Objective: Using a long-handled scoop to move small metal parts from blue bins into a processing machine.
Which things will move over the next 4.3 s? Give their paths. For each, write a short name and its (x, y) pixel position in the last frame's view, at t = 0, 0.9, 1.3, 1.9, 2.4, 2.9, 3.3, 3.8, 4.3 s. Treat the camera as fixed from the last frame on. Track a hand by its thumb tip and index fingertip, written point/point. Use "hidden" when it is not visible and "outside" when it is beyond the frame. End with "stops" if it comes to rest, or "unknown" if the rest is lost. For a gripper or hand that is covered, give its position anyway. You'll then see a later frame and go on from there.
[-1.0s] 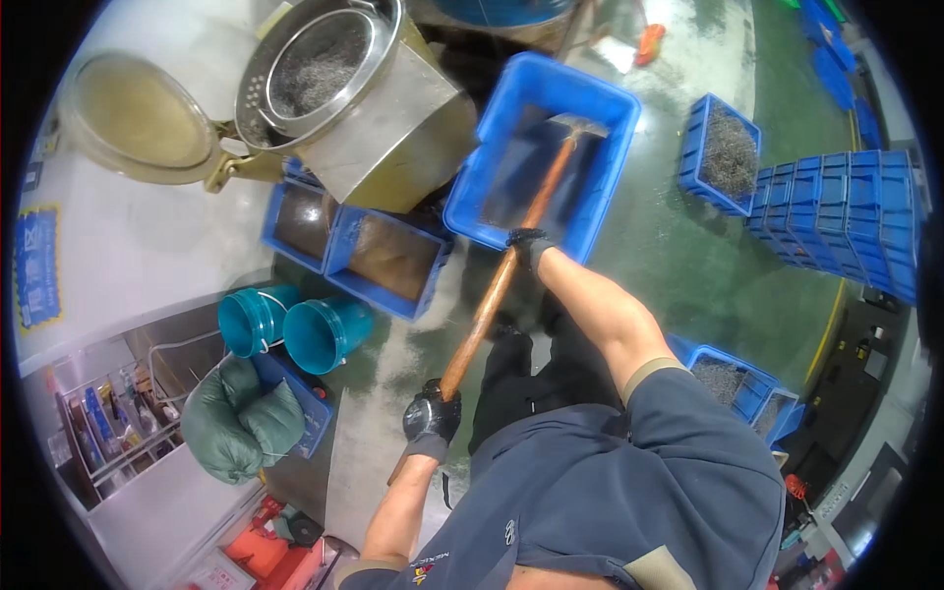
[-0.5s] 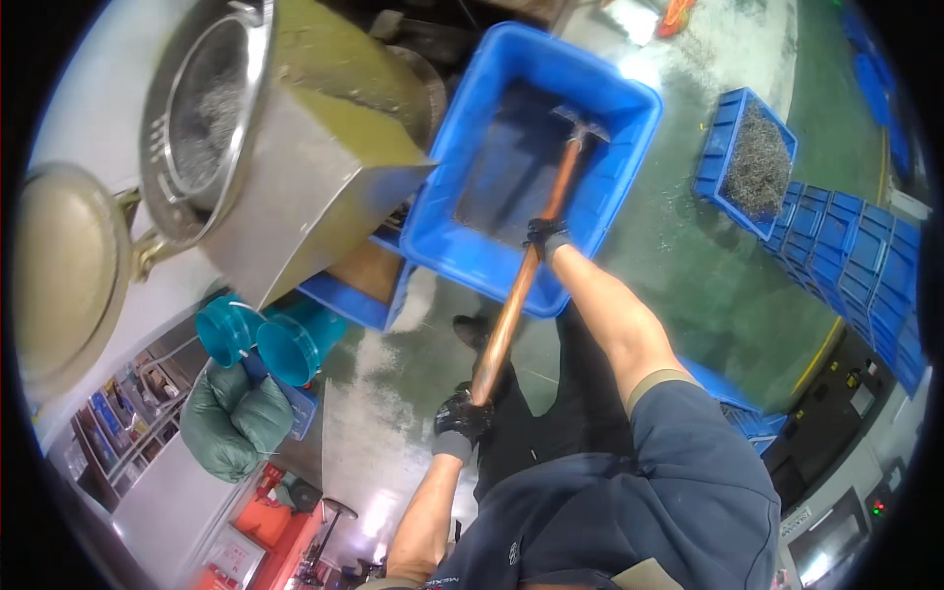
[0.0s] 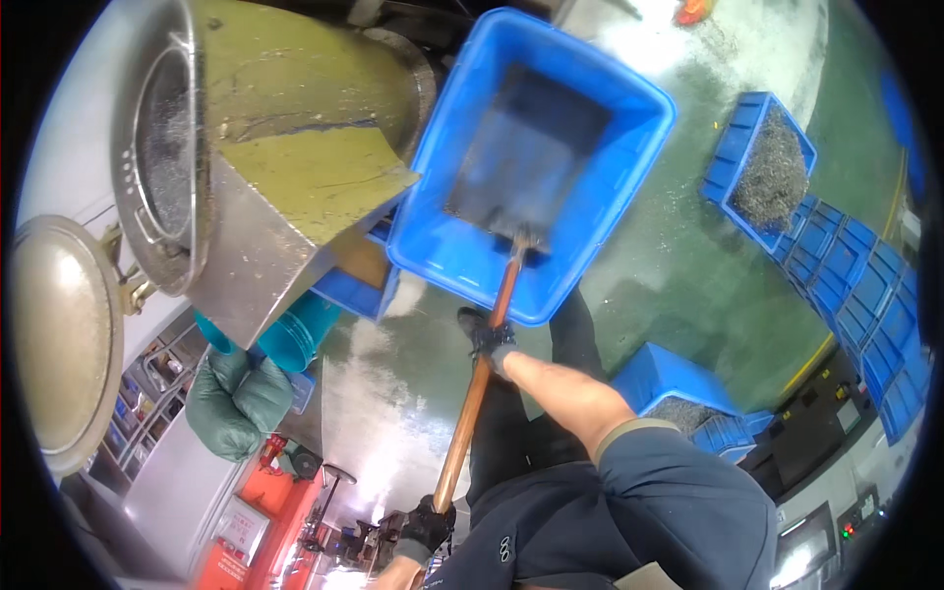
long wooden-handled metal scoop: (472, 406) (424, 409) (445, 404) (424, 434) (423, 426) (432, 418) (370, 465) (269, 520) (215, 473)
left hand: (445, 509)/(433, 509) (419, 506)/(414, 509) (417, 495)/(410, 494) (407, 516)/(394, 509) (422, 511)/(423, 514) (413, 487)/(401, 473) (366, 488)/(359, 476) (271, 512)/(265, 495) (231, 448)/(229, 440)
right hand: (457, 336)/(461, 341) (426, 341)/(429, 341) (451, 306)/(443, 310) (440, 332)/(443, 327) (419, 335)/(421, 333) (448, 317)/(449, 317) (446, 396)/(438, 401) (636, 351)/(627, 355) (603, 398)/(591, 397)

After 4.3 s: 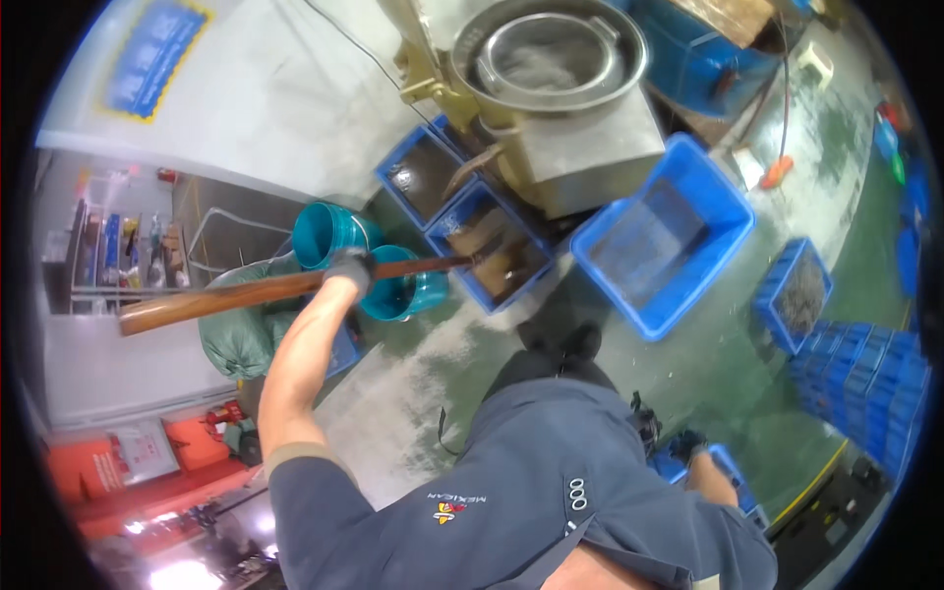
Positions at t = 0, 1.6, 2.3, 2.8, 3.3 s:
long wooden-handled metal scoop: (332, 277) (362, 129) stops
left hand: (371, 276)/(370, 272) (380, 160)/(392, 161) (518, 277)/(516, 268) (516, 275)/(523, 287) (544, 323)/(552, 332)
right hand: (687, 431)/(674, 433) (486, 535)/(472, 526) (617, 454)/(616, 453) (669, 376)/(671, 378) (733, 162)/(737, 169)

